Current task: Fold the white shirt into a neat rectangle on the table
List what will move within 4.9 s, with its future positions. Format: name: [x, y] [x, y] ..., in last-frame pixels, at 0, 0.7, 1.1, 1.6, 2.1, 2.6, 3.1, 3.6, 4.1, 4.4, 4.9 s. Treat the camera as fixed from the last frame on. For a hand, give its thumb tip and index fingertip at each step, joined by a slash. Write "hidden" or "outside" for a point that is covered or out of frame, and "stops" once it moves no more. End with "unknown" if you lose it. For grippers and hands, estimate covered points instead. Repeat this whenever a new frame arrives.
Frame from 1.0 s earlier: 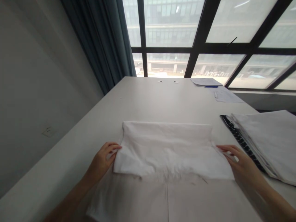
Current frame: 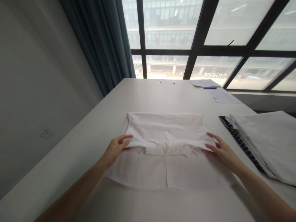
left hand: [131, 140]/[132, 136] [137, 149]/[139, 140] [150, 152]/[151, 148] [140, 163]/[150, 159] [124, 156]/[136, 150] [121, 164]/[133, 156] [117, 166]/[130, 158] [117, 164]/[127, 155] [115, 168]/[125, 162] [126, 160]/[134, 157] [142, 165]/[144, 169]
right hand: [205, 142]/[206, 133] [201, 153]/[199, 141] [187, 152]/[185, 150] [194, 169]/[185, 164] [195, 168]/[187, 163] [207, 175]/[195, 169] [219, 170]/[210, 160] [221, 172]/[223, 171] [219, 172]/[222, 175] [214, 171]/[211, 167] [216, 173]/[214, 170]

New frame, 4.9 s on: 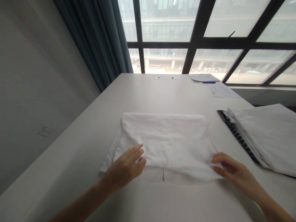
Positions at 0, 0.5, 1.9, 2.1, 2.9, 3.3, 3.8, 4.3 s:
left hand: [141, 162]/[143, 166] [144, 161]/[144, 164] [150, 158]/[155, 145] [139, 152]/[138, 139] [135, 150]/[132, 136] [155, 130]/[155, 120] [147, 126]/[145, 116] [127, 122]/[125, 115]
right hand: [214, 168]/[212, 165] [208, 160]/[203, 156] unknown

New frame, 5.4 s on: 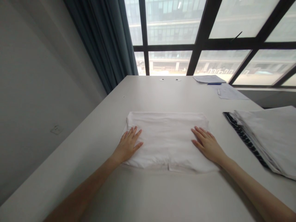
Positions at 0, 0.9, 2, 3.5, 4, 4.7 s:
left hand: [141, 143]/[141, 132] [125, 152]/[126, 143] [144, 170]/[152, 164] [172, 181]/[176, 160] [150, 160]/[161, 164] [155, 161]/[160, 153]
right hand: [194, 140]/[192, 130] [217, 158]/[216, 149] [200, 175]/[189, 167] [189, 170]/[182, 151] [190, 160]/[182, 152] [171, 152]/[165, 142]

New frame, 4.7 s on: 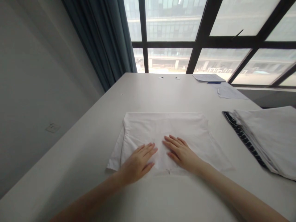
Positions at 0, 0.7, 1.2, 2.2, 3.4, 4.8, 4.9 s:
left hand: [153, 163]/[158, 154] [157, 169]/[162, 151] [152, 153]/[152, 138] [161, 131]/[158, 120] [135, 117]/[129, 111] [148, 175]/[157, 163] [148, 171]/[157, 163]
right hand: [169, 152]/[163, 142] [178, 139]/[175, 129] [176, 146]/[172, 135] [176, 125]/[173, 118] [204, 124]/[206, 116] [197, 176]/[188, 161] [197, 174]/[187, 162]

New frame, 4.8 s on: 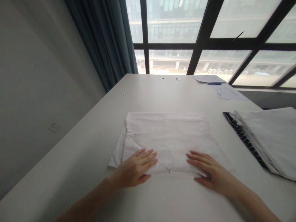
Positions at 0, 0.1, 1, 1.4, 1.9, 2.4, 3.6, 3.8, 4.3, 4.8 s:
white shirt: [168, 142] [169, 142] [168, 142] [168, 142] [168, 143] [169, 143] [168, 147] [163, 148] [153, 142] [143, 144]
left hand: [149, 175]/[158, 162] [148, 170]/[157, 162] [149, 175]/[156, 156] [146, 182]/[152, 150] [134, 152]/[134, 136] [136, 150]/[137, 137] [161, 131]/[165, 130] [165, 111]/[172, 117] [151, 115]/[153, 111] [135, 126]/[135, 123]
right hand: [198, 176]/[188, 161] [198, 174]/[187, 162] [200, 171]/[201, 171] [206, 175]/[198, 151] [210, 157]/[209, 142] [215, 151]/[220, 142] [207, 141]/[210, 138] [184, 145]/[181, 142] [177, 148]/[172, 144] [160, 187]/[151, 159]

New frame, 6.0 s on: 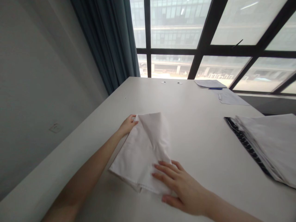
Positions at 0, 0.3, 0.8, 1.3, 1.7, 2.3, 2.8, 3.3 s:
white shirt: [145, 151] [150, 153] [153, 153] [164, 156] stops
left hand: [138, 122]/[138, 117] [145, 120]/[144, 116] [144, 119]/[142, 115] [148, 125]/[146, 119] [150, 122]/[150, 117] [149, 126]/[151, 119] [148, 126]/[149, 116] [150, 124]/[147, 115]
right hand: [165, 197]/[154, 174] [173, 125]/[172, 116] [174, 118]/[177, 123] [178, 119]/[176, 117] [179, 119]/[177, 118] [178, 122]/[177, 120] stops

